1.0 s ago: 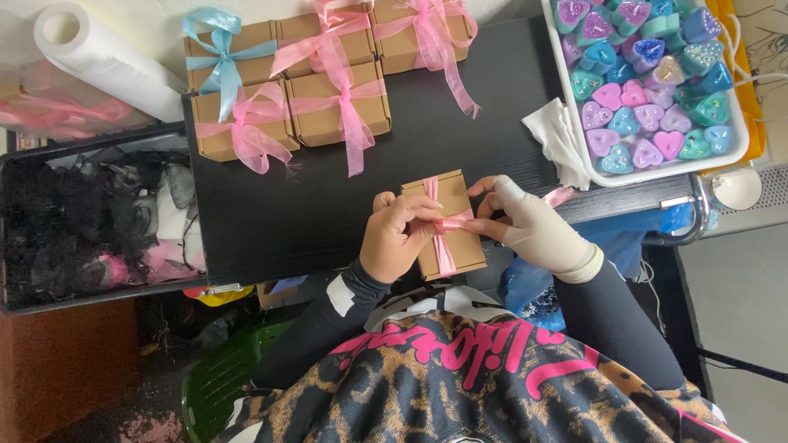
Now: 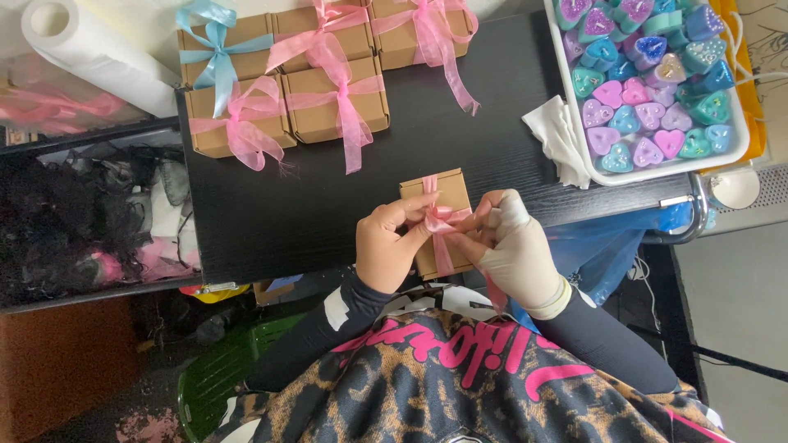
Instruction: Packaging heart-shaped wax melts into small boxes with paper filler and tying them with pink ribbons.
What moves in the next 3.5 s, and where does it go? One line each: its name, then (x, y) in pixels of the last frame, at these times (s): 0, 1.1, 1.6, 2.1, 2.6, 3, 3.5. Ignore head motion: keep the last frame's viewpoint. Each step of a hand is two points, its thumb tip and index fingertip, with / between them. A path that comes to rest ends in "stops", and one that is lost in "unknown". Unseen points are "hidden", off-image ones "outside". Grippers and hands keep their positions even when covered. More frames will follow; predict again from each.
small brown cardboard box: (441, 224) (441, 237) (442, 235) (441, 238) (454, 236) (438, 223) (409, 153)
pink satin ribbon: (440, 221) (444, 225) (441, 229) (438, 236) (444, 238) (433, 229) (412, 158)
left hand: (437, 220)/(434, 195) (446, 229)/(440, 182) (441, 232)/(437, 180) (408, 235)/(418, 196) (392, 248)/(393, 225) (424, 260)/(426, 260) (394, 273)/(399, 266)
right hand: (449, 236)/(478, 212) (448, 221)/(474, 198) (447, 235)/(453, 220) (458, 229)/(471, 228) (484, 220)/(491, 217) (447, 227)/(459, 196) (427, 189)/(411, 140)

